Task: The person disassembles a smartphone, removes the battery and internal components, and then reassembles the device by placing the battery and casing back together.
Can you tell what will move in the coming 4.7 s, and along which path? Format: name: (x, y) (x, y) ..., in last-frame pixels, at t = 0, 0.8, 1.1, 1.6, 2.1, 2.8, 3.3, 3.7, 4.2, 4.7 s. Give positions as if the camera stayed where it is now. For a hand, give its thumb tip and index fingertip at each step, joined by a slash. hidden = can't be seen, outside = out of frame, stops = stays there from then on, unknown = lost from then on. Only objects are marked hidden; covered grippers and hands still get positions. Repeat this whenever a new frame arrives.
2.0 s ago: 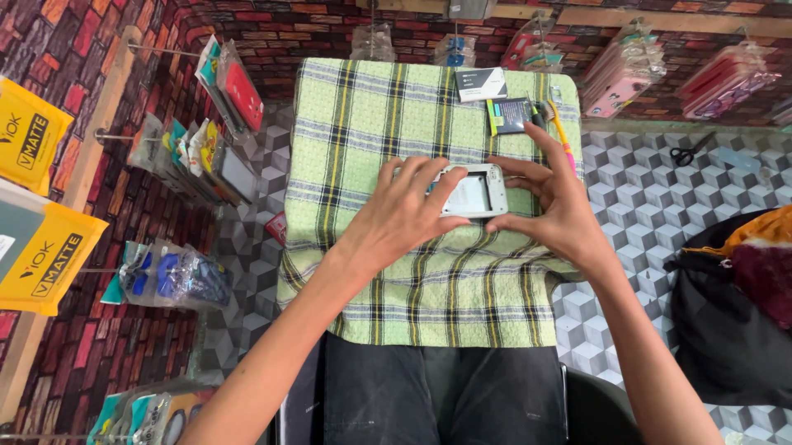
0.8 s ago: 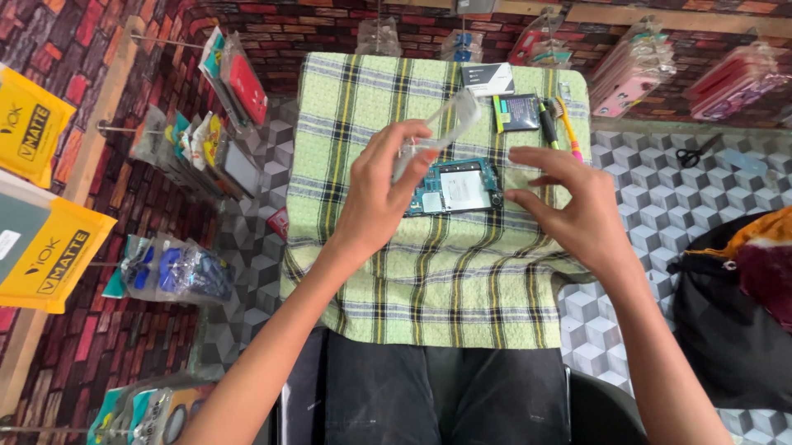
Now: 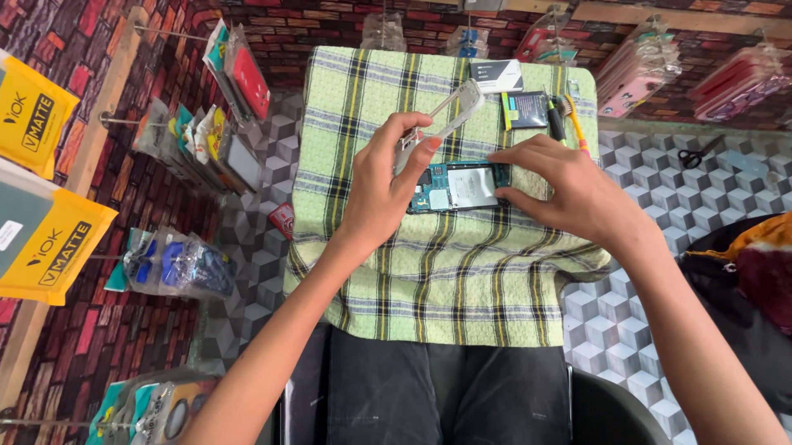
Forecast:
smartphone body with damaged screen: (455, 188) (455, 188) (456, 188) (463, 187) (462, 184) (464, 188) (465, 190) (481, 171) (478, 169) (470, 170)
white phone casing frame: (439, 125) (424, 113) (428, 114) (463, 157) (467, 169) (463, 187) (464, 190) (478, 171) (475, 169) hidden
left hand: (434, 143)/(429, 125) (410, 129)/(415, 115) (413, 132)/(416, 117) (469, 190)/(449, 135) (476, 204)/(458, 137) (441, 203)/(417, 155) (434, 220)/(423, 179) (435, 187)/(447, 153) (429, 177)/(440, 145) (425, 167)/(429, 129)
right hand: (501, 196)/(491, 158) (500, 198)/(488, 180) (502, 199)/(493, 178) (527, 189)/(511, 172) (542, 182)/(529, 166) (495, 197)/(492, 155) (502, 195)/(494, 168) (522, 181)/(521, 166) (518, 181)/(518, 165) (532, 186)/(511, 181)

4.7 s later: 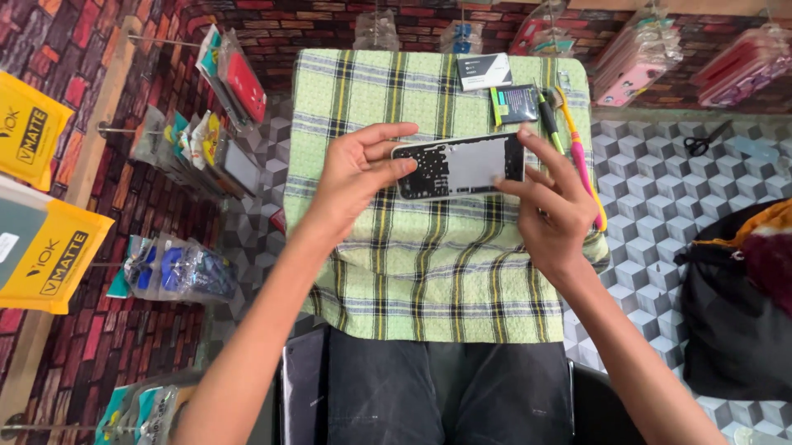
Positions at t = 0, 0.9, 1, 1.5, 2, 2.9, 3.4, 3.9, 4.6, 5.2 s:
smartphone body with damaged screen: (458, 167) (473, 167) (474, 163) (477, 175) (470, 181) (449, 166) (450, 167) (442, 170) stops
black and yellow phone battery: (515, 104) (515, 104) (515, 104) (515, 104) (515, 104) (515, 113) (515, 131) (499, 170) (472, 173) (469, 172)
left hand: (413, 165)/(416, 126) (434, 174)/(436, 141) (432, 169)/(435, 144) (463, 176)/(451, 149) (462, 172)/(450, 159) (436, 200)/(439, 139) (442, 203)/(439, 128) (437, 203)/(441, 133) (431, 205)/(438, 134) (431, 205)/(443, 146)
right hand: (522, 181)/(500, 177) (499, 184)/(506, 167) (498, 179)/(509, 166) (512, 159)/(511, 155) (487, 174)/(500, 168) (515, 138)/(525, 84) (506, 160)/(514, 96) (522, 184)/(499, 133) (496, 187)/(494, 182) (474, 203)/(463, 177)

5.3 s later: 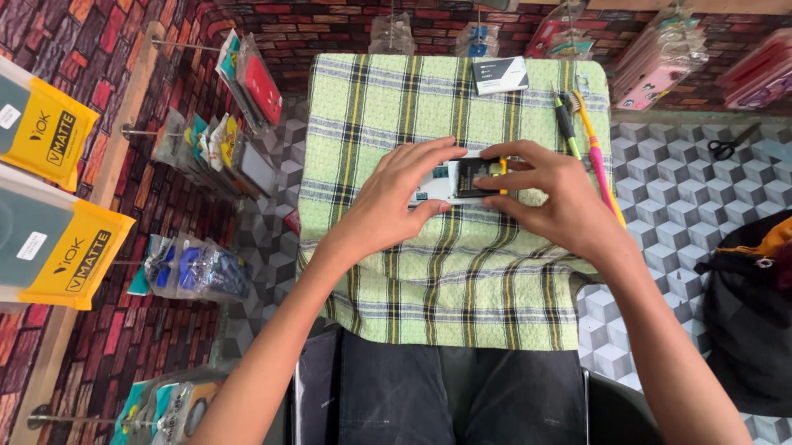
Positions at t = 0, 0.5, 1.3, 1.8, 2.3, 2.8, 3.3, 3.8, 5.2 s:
smartphone body with damaged screen: (458, 178) (455, 178) (470, 183) (475, 178) (452, 153) (402, 146) (386, 340) (345, 399) (346, 404)
white phone casing frame: (452, 178) (445, 181) (463, 183) (469, 178) (447, 154) (398, 149) (386, 336) (347, 404) hidden
black and yellow phone battery: (481, 177) (468, 178) (486, 189) (492, 185) (472, 151) (422, 141) hidden hidden hidden
grey Samsung tablet: (317, 387) (317, 387) (317, 387) (317, 387) (317, 387) (317, 387) (317, 387) (317, 407) (195, 304)
left hand: (449, 209)/(463, 149) (450, 206)/(463, 150) (470, 201)/(451, 119) (473, 194)/(463, 159) (451, 167)/(435, 139) (400, 164)/(379, 134) (394, 348)/(396, 313) (312, 343)/(301, 329) (120, 359)/(56, 328)
right hand: (490, 208)/(475, 183) (493, 205)/(462, 173) (507, 203)/(516, 161) (502, 191)/(519, 166) (534, 169)/(554, 131) (607, 147)/(610, 141) (430, 334)/(418, 317) (358, 375)/(354, 369) (353, 377)/(350, 372)

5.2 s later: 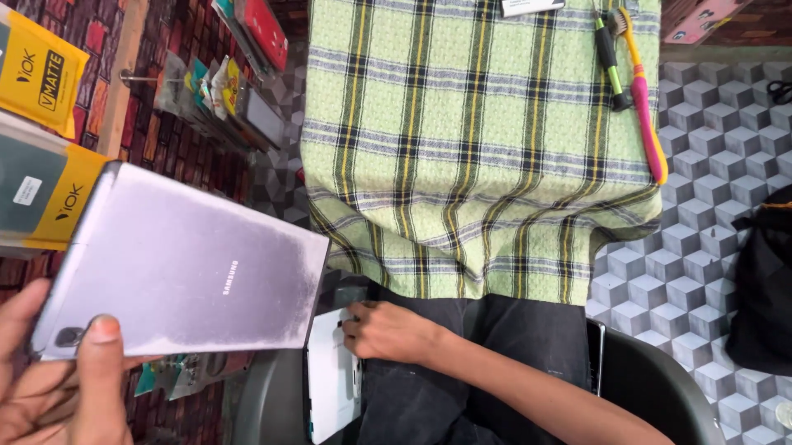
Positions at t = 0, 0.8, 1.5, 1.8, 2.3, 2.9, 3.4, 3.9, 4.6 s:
smartphone body with damaged screen: (356, 365) (349, 361) (351, 369) (358, 370) (365, 311) (490, 86) (514, 63) (522, 59) (510, 59)
grey Samsung tablet: (186, 266) (324, 160) (384, 87) (400, 73) (416, 81) stops
left hand: (109, 325)/(36, 291) (236, 182)/(208, 138) (299, 108)/(280, 71) (344, 99)/(328, 56) (353, 157)/(373, 146) (454, 118)/(453, 64) (504, 76)/(470, 33) (506, 69)/(470, 40) (496, 62)/(458, 44)
right hand: (363, 338)/(359, 333) (352, 334)/(344, 330) (357, 344)/(347, 339) (361, 351)/(353, 345) (412, 320)/(416, 318) (563, 93)/(611, 5) (520, 92)/(546, 49) (526, 78)/(565, 50) (543, 68)/(563, 61)

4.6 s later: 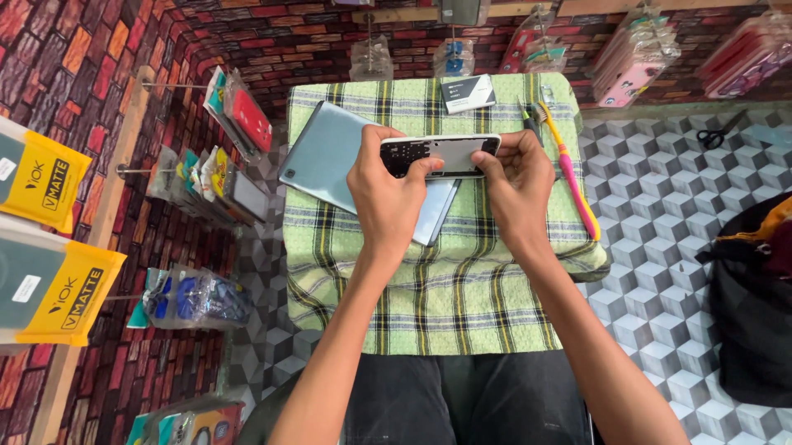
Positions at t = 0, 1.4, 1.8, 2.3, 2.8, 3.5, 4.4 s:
smartphone body with damaged screen: (441, 157) (368, 395) (346, 419) (350, 390) (345, 397) (337, 408) (337, 408)
grey Samsung tablet: (365, 172) (365, 172) (365, 172) (365, 172) (365, 172) (363, 193) (472, 430)
black keypad phone: (578, 405) (578, 405) (578, 405) (589, 409) (592, 400) (594, 387) (565, 281)
left hand: (436, 155)/(403, 146) (362, 407)/(366, 368) (354, 414)/(336, 370) (337, 423)/(326, 373) (352, 366)/(343, 333) (412, 203)/(370, 155) (499, 384)/(485, 351)
right hand: (478, 153)/(492, 147) (594, 215)/(611, 212) (596, 346)/(604, 345) (582, 391)/(576, 359) (585, 362)/(578, 351) (593, 352)/(587, 342) (583, 298)/(583, 266)

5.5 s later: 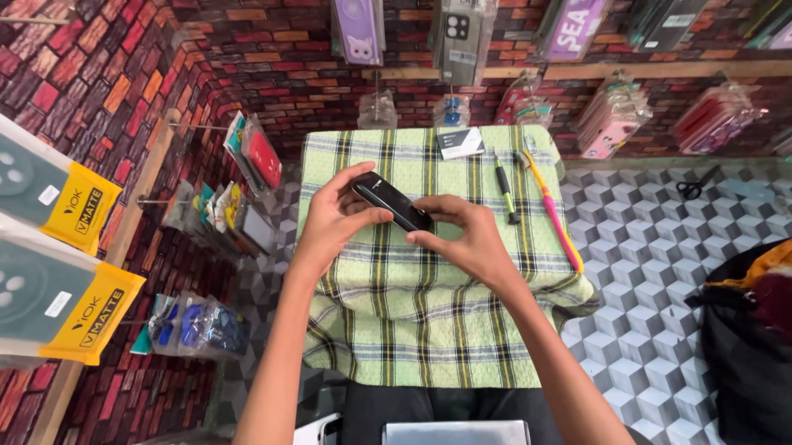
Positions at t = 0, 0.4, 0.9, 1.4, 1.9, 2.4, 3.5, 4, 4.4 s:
black keypad phone: (392, 203) (397, 199) (399, 214) (418, 206) (403, 192) stops
left hand: (387, 212)/(375, 166) (376, 213)/(376, 171) (383, 210)/(399, 178) (415, 209)/(397, 172) (391, 205)/(377, 156) (387, 195)/(370, 149) (380, 198)/(369, 151) (378, 196)/(370, 152) (370, 193)/(373, 159)
right hand: (409, 240)/(415, 203) (440, 211)/(429, 203) (400, 254)/(413, 203) (457, 193)/(454, 194) (430, 220)/(434, 196) (430, 216)/(431, 197) stops

